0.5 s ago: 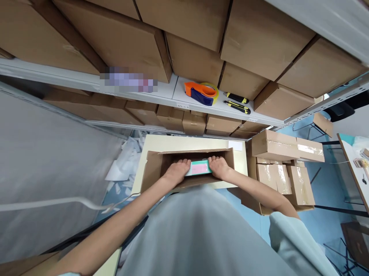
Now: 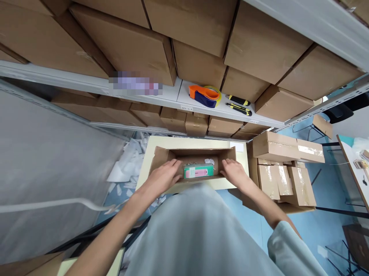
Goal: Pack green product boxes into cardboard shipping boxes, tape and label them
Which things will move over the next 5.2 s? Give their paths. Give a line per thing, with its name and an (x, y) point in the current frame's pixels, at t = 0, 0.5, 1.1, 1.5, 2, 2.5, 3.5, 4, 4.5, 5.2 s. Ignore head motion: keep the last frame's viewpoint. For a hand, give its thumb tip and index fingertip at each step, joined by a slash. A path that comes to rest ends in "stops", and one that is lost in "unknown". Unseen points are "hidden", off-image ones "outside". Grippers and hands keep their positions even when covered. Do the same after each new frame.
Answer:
long cardboard shipping box: (195, 166) (196, 170) (172, 198) outside outside outside outside outside outside outside
left hand: (178, 173)/(182, 165) (152, 171)/(141, 164) (103, 231)/(85, 219) outside unknown
right hand: (223, 172)/(224, 167) (234, 168)/(237, 172) (222, 178)/(224, 185) (140, 247)/(152, 246) outside outside outside unknown

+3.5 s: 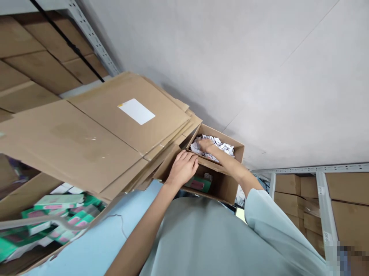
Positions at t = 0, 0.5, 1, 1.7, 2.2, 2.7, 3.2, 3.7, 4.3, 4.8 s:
long cardboard shipping box: (203, 179) (203, 179) (205, 179) (208, 178) (205, 181) (200, 183) (202, 180) (200, 179) (196, 184) (196, 188)
crumpled white paper ball: hidden (200, 140) (225, 183) (213, 188) stops
crumpled white paper ball: hidden hidden hidden hidden hidden hidden (228, 153) (199, 186) (257, 262) (257, 262)
left hand: (196, 160)/(200, 158) (196, 161)/(201, 159) (198, 160)/(201, 158) (198, 161)/(203, 156) (196, 162)/(200, 159) (193, 164)/(199, 161) (195, 162)/(202, 158) (195, 158)/(199, 155) (166, 176)/(164, 162) (164, 178)/(162, 162)
right hand: (199, 148)/(200, 142) (206, 141)/(205, 140) (231, 186)/(230, 185) (232, 175)/(231, 174) (216, 146)/(218, 141) (211, 144)/(212, 140) (224, 159)/(224, 156) (209, 192)/(207, 185) (238, 200)/(240, 205) (237, 216)/(234, 221)

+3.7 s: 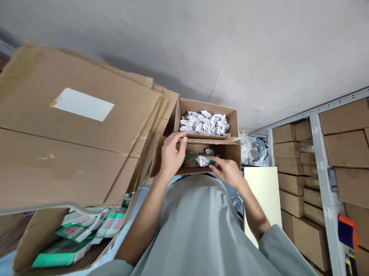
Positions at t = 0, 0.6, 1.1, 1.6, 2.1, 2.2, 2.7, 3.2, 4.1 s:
long cardboard shipping box: (199, 156) (197, 162) (199, 165) (261, 204) (294, 248) (295, 248) (299, 231) (298, 228) (302, 232)
crumpled white paper ball: (202, 161) (265, 197) stops
left hand: (185, 138)/(189, 134) (161, 165)/(151, 152) (160, 167)/(150, 153) (235, 185)/(231, 167) (286, 220)/(284, 206) (289, 219)/(287, 205) (295, 205)/(292, 195) (299, 208)/(295, 197) (297, 215)/(289, 209)
right hand: (213, 165)/(209, 159) (242, 163)/(245, 165) (244, 175)/(243, 179) (288, 237)/(282, 241) outside outside outside (316, 275)/outside (320, 254)/(314, 251)

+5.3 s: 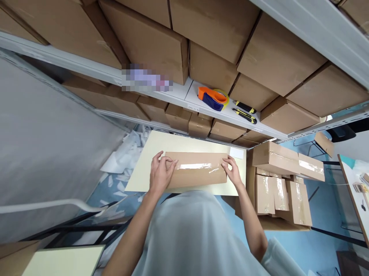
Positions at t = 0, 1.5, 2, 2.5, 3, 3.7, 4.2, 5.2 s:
long cardboard shipping box: (196, 169) (192, 169) (193, 171) (196, 172) (195, 171) (203, 168) stops
left hand: (176, 161)/(171, 161) (181, 159)/(171, 147) (184, 160)/(172, 145) (185, 164)/(176, 149) (184, 163)/(176, 148) (191, 160)/(183, 147) stops
right hand: (223, 163)/(222, 160) (225, 163)/(226, 156) (224, 167)/(227, 160) (223, 167)/(227, 160) (223, 168)/(227, 161) (231, 166)/(232, 159) stops

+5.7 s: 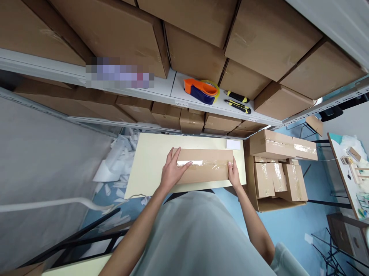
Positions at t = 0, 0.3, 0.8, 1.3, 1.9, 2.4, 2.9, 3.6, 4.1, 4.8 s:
orange and blue tape dispenser: (201, 91) (201, 91) (201, 91) (201, 91) (201, 91) (201, 91) (198, 86) (193, 162) (190, 168) (165, 182)
left hand: (190, 161)/(180, 147) (190, 161)/(179, 148) (190, 162)/(179, 148) (190, 162)/(179, 148) (191, 161)/(183, 148) (200, 110)/(198, 100) (189, 121)/(190, 111) (175, 185)/(182, 175) (150, 194)/(152, 178) (92, 215)/(110, 199)
right hand: (230, 162)/(231, 154) (230, 162)/(231, 154) (230, 162)/(231, 154) (230, 163)/(231, 155) (229, 161)/(233, 153) (210, 100)/(210, 89) (199, 96)/(201, 89) (184, 182)/(186, 163) (170, 188)/(176, 175) (161, 202)/(166, 189)

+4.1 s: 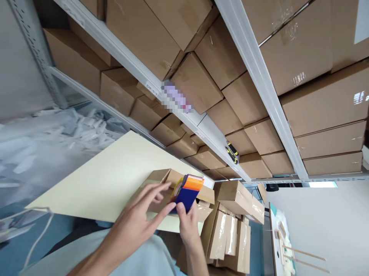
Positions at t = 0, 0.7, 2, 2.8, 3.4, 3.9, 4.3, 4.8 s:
orange and blue tape dispenser: (187, 193) (175, 198) (185, 212) (172, 224) (200, 208) (189, 199) (190, 199) (191, 196)
left hand: (170, 203)/(172, 189) (141, 202)/(153, 193) (151, 207)/(158, 213) (156, 207)/(151, 213) (152, 186)/(146, 191) (150, 181)/(143, 185) (149, 183)/(144, 186) (158, 184)/(152, 187)
right hand: (179, 204)/(177, 195) (162, 218)/(168, 206) (187, 220)/(182, 221) (167, 241)/(184, 229) (197, 212)/(206, 213) (188, 199)/(197, 202) (187, 199)/(196, 200) (190, 198)/(196, 199)

